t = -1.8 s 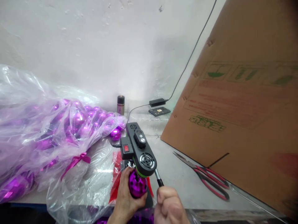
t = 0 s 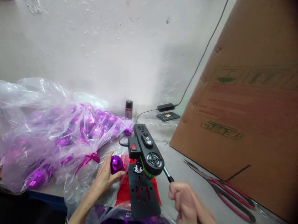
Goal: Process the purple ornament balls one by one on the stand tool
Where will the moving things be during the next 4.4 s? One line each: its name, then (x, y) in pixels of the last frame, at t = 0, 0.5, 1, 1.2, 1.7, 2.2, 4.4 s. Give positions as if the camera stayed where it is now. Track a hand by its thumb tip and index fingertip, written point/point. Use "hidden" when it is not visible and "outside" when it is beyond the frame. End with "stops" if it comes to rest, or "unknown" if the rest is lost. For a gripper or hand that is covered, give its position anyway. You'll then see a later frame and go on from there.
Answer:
purple faceted ornament ball: (116, 164) (118, 174) (140, 187) (141, 187) (143, 189) (130, 183) (144, 190)
left hand: (123, 169)/(115, 153) (112, 164)/(117, 165) (143, 195)/(132, 173) (144, 195)/(134, 172) (143, 199)/(137, 173) (131, 183)/(125, 171) (146, 199)/(137, 175)

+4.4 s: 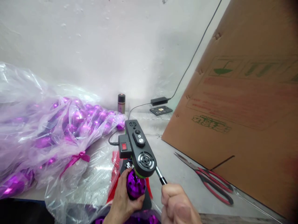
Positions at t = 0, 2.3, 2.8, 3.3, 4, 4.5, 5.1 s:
purple faceted ornament ball: hidden hidden (101, 134) (105, 164) (129, 184) (134, 183) (136, 185)
left hand: (137, 192)/(129, 169) (104, 143)/(102, 139) (104, 137)/(101, 130) (99, 160)/(106, 157) (131, 195)/(122, 171) (135, 192)/(130, 168) (137, 196)/(131, 169)

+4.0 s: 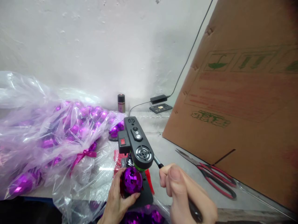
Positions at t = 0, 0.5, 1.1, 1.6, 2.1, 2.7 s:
purple faceted ornament ball: (132, 182) (136, 181) (138, 182) (138, 182) (138, 181) (135, 186)
drill press lever with black grip: (176, 188) (177, 189) (171, 186) (167, 184) (160, 188) (174, 186)
left hand: (134, 192)/(124, 169) (138, 190)/(132, 166) (140, 193)/(133, 167) (138, 191)/(133, 167) (138, 190)/(133, 167) (136, 198)/(128, 173)

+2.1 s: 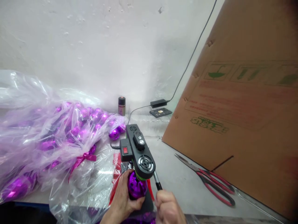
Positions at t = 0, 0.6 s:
purple faceted ornament ball: (137, 185) (133, 190)
drill press lever with black grip: (162, 194) (179, 194)
left hand: (137, 195)/(132, 170) (135, 203)/(127, 177)
right hand: (173, 198)/(161, 220) (179, 171)/(169, 202)

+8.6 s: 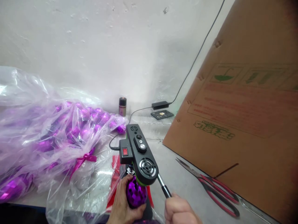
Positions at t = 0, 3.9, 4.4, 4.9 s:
left hand: (137, 201)/(130, 177) (101, 148)/(103, 141) (109, 154)/(103, 147) unknown

